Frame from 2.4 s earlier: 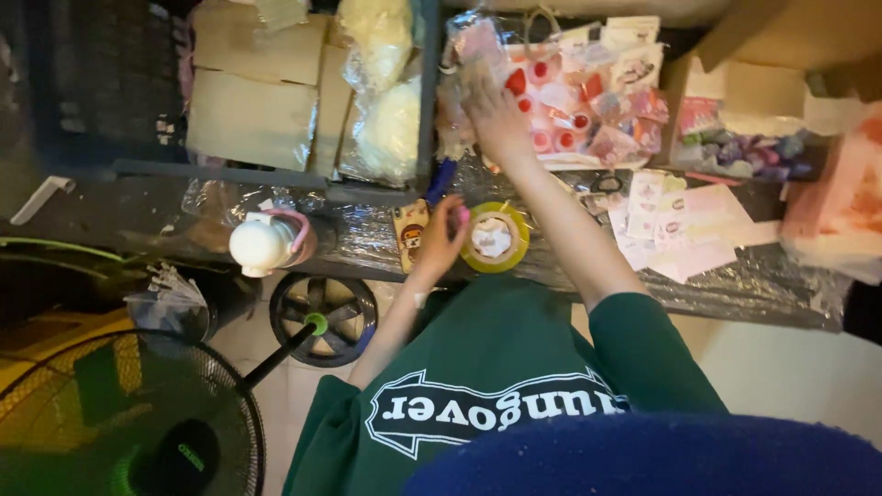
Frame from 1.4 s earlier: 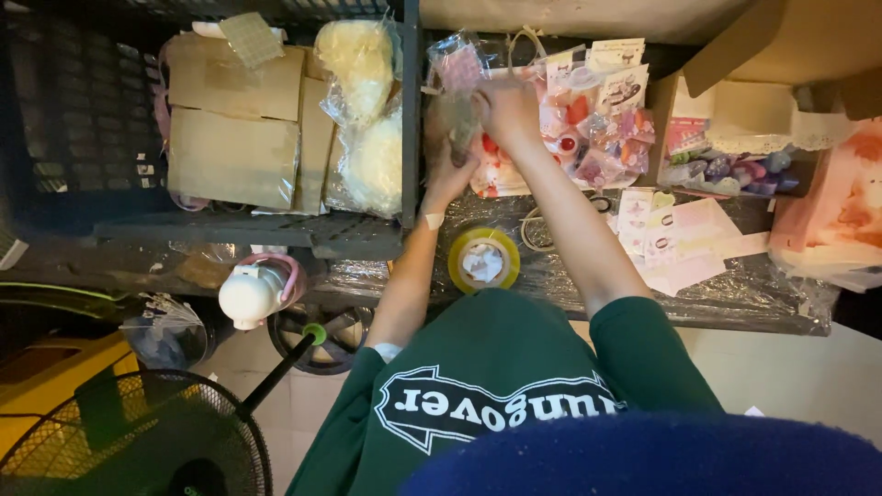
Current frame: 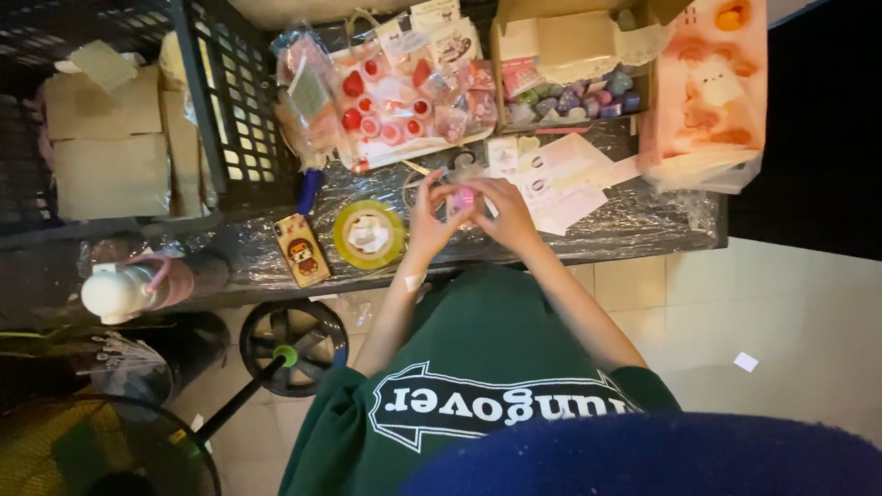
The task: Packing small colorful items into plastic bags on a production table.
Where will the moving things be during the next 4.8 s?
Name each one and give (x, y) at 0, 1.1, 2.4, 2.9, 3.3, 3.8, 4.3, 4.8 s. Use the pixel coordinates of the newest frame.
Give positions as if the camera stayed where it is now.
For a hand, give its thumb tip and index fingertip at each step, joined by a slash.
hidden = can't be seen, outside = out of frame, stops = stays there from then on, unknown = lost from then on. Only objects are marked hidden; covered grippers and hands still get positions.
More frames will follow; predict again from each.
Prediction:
small pink trinket: (464, 198) (498, 205) (496, 196) (494, 192) (488, 191) (492, 183) (486, 183) (491, 189)
small pink-patterned clear bag: (458, 204) (486, 221) (489, 206) (490, 203) (485, 202) (487, 189) stops
left hand: (468, 209)/(442, 171) (482, 212)/(473, 189) (485, 192)/(478, 174) (477, 193)/(486, 190) (473, 188)/(476, 176) (483, 193)/(487, 185) (481, 190)/(476, 176) (481, 187)/(483, 184)
right hand: (469, 216)/(466, 182) (508, 209)/(492, 198) (503, 193)/(493, 187) (504, 184)/(501, 179) (500, 187)/(495, 180) (503, 173)/(499, 175) (513, 168)/(508, 168) (504, 172)/(501, 167)

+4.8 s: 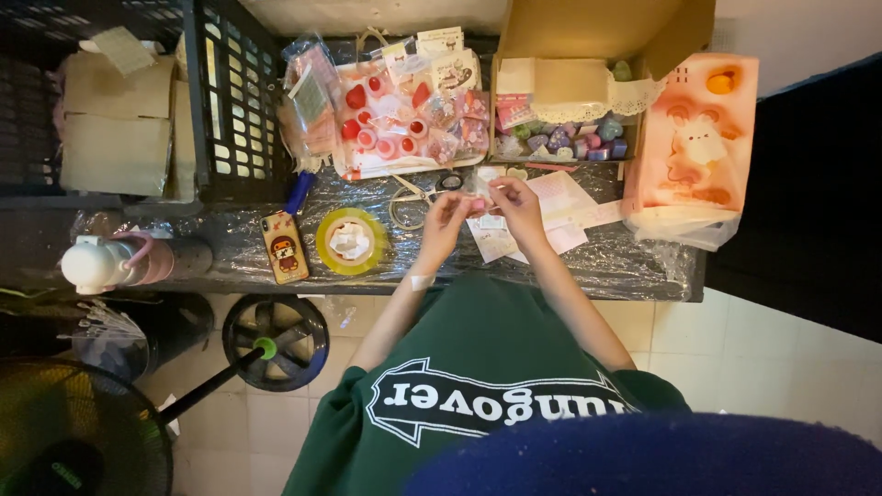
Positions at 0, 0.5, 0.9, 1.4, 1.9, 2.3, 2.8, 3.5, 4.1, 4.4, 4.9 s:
small pink trinket: (477, 205) (473, 204) (475, 213) (476, 216) (470, 168) (447, 152) hidden hidden hidden hidden hidden
small pink-patterned clear bag: (478, 201) (469, 203) (474, 211) (474, 213) (471, 163) (449, 146) hidden hidden hidden hidden hidden
blue and purple heart trinket: hidden hidden hidden hidden hidden hidden hidden hidden (515, 169) (393, 219) (302, 251)
left hand: (467, 203)/(470, 200) (461, 199)/(453, 176) (466, 204)/(467, 196) (463, 205)/(463, 197) (446, 199)/(443, 183) (424, 202)/(424, 188) (466, 186)/(468, 178) (464, 201)/(467, 193) (444, 200)/(445, 186) (395, 220)/(396, 204) (285, 252)/(290, 245)
right hand: (493, 190)/(491, 185) (477, 207)/(480, 201) (487, 203)/(493, 199) (488, 203)/(488, 196) (484, 157)/(487, 155) (469, 120)/(476, 101) (545, 154)/(554, 145) (625, 151)/(621, 148) (518, 180)/(524, 168) (402, 223)/(400, 210) (357, 247)/(360, 244)

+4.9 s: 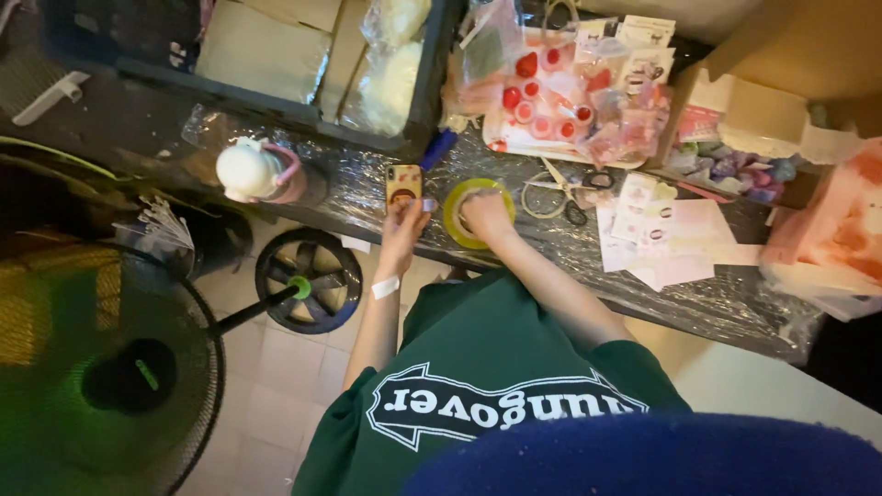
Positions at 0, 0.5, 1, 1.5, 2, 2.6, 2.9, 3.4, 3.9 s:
blue and purple heart trinket: (429, 205) (467, 194) (464, 180) (457, 172) (470, 184) (469, 178) (472, 181) (477, 193) (469, 184)
crumpled white tissue: (475, 209) (475, 210) (485, 190) (477, 186) (485, 189) (495, 155) (482, 182) (480, 181) (480, 197)
left hand: (414, 202)/(416, 195) (468, 208)/(458, 171) (468, 197)/(458, 173) (460, 189)/(450, 163) (475, 201)/(468, 173) (470, 193)/(453, 154) (473, 197)/(461, 166) (476, 204)/(464, 176) (475, 197)/(460, 162)
right hand: (469, 214)/(472, 212) (490, 190)/(488, 187) (481, 182)/(475, 178) (472, 188)/(468, 173) (481, 180)/(477, 171) (497, 169)/(495, 153) (485, 174)/(470, 174) stops

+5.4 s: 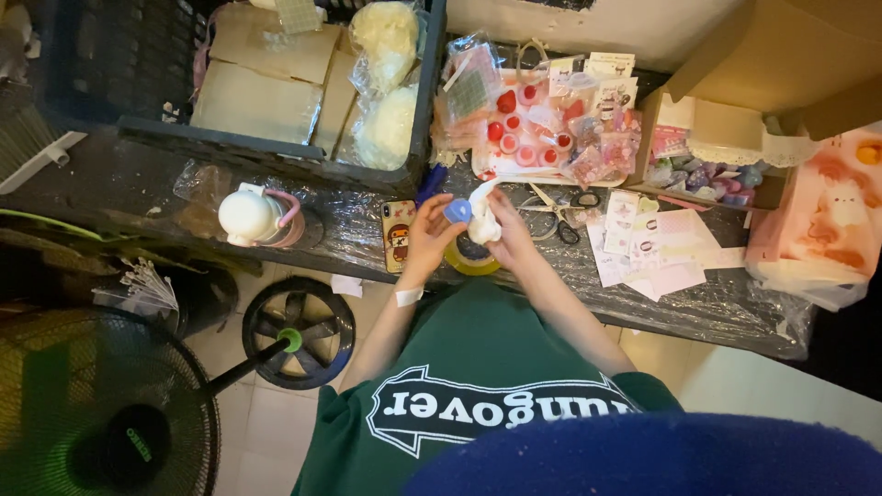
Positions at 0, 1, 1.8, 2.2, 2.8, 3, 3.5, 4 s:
blue and purple heart trinket: (458, 211) (439, 207) (452, 205) (475, 179) (496, 151) (496, 155) (481, 156) (480, 164)
small green checked clear bag: hidden hidden hidden (467, 105) (477, 100) (487, 91) (510, 68) (551, 44)
crumpled white tissue: (482, 214) (470, 224) (483, 242) stops
pack of small plastic bags: (466, 94) (466, 94) (466, 94) (466, 93) (470, 91) (473, 95) (466, 102) (468, 112)
left hand: (463, 227)/(448, 196) (447, 219)/(432, 197) (459, 213)/(444, 192) (484, 191)/(463, 155) (505, 161)/(493, 127) (504, 167)/(484, 135) (489, 166)/(477, 153) (488, 176)/(468, 151)
right hand: (488, 199)/(484, 192) (465, 238)/(467, 235) (482, 165)/(483, 165) (482, 104)/(491, 91) (496, 98)/(500, 91) (505, 87)/(505, 84) (530, 64)/(526, 68) (574, 42)/(567, 50)

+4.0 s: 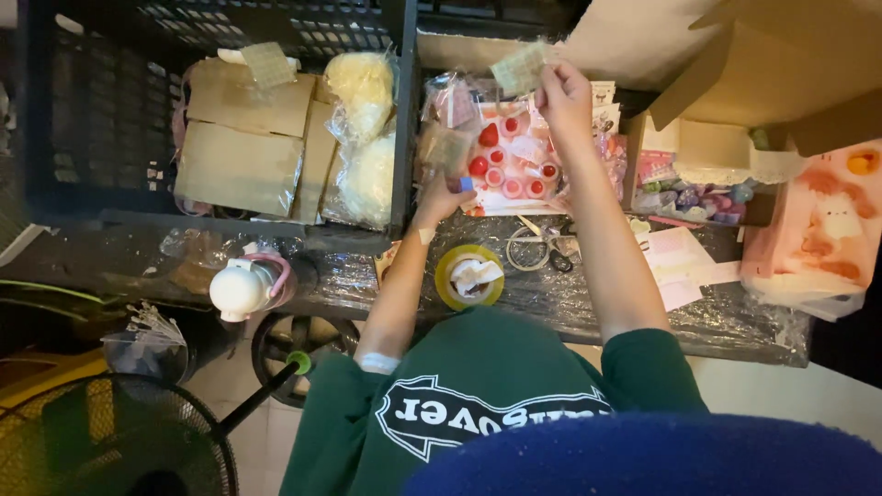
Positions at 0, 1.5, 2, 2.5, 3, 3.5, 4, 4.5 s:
blue and purple heart trinket: (466, 183) (610, 240) (617, 234) (617, 243) (606, 253) (613, 256) (604, 246) (609, 259)
small green checked clear bag: (521, 69) (592, 261) (592, 261) (597, 264) (605, 262) (610, 262) (605, 251) (606, 262)
left hand: (474, 196)/(453, 171) (580, 244)/(564, 219) (593, 249)/(577, 223) (614, 260)/(595, 227) (623, 273)/(606, 230) (626, 274)/(608, 233) (609, 272)/(602, 231) (622, 279)/(607, 232)
right hand: (544, 66)/(537, 74) (611, 256)/(620, 225) (628, 235)/(618, 226) (632, 238)/(615, 238) (621, 244)/(606, 254) (626, 247)/(611, 245) (619, 240)/(611, 240) (610, 242)/(615, 246)

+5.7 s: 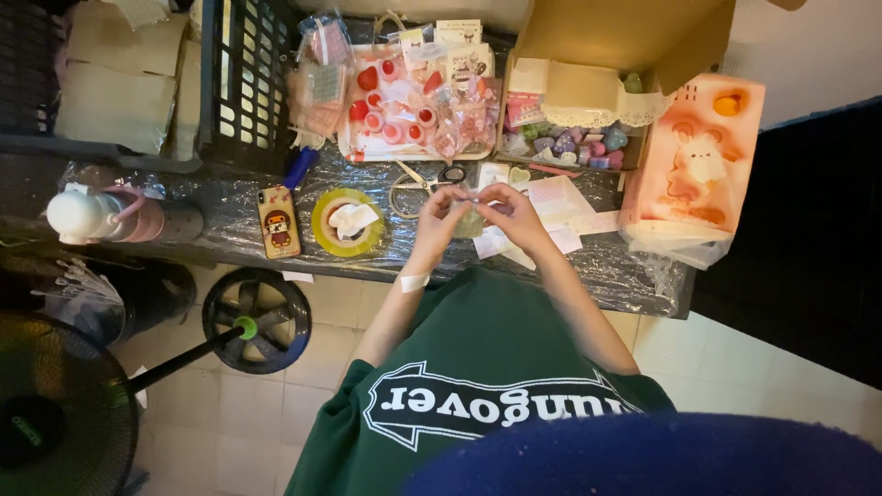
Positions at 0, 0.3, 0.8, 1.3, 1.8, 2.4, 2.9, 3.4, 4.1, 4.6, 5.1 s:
blue and purple heart trinket: (473, 197) hidden hidden hidden hidden hidden hidden hidden (447, 175) (362, 175) (366, 174)
small green checked clear bag: (470, 218) (472, 217) (477, 216) (474, 215) (476, 215) (474, 212) (477, 198) (447, 197) (447, 176) (362, 176) (366, 174)
left hand: (467, 205)/(464, 197) (465, 201)/(469, 196) (467, 206)/(465, 185) (463, 201)/(461, 190) (458, 203)/(461, 198) (463, 203)/(463, 194) (462, 202)/(458, 188) (441, 203)/(438, 194) (365, 206)/(360, 194) (330, 204)/(328, 194) (342, 196)/(343, 188)
right hand: (479, 209)/(480, 200) (481, 205)/(485, 199) (491, 197)/(491, 196) (488, 202)/(489, 197) (494, 199)/(494, 198) (481, 210)/(487, 200) (482, 207)/(487, 181) (471, 215)/(471, 197) (447, 183)/(459, 156) (369, 185)/(370, 164) (428, 171)/(433, 160)

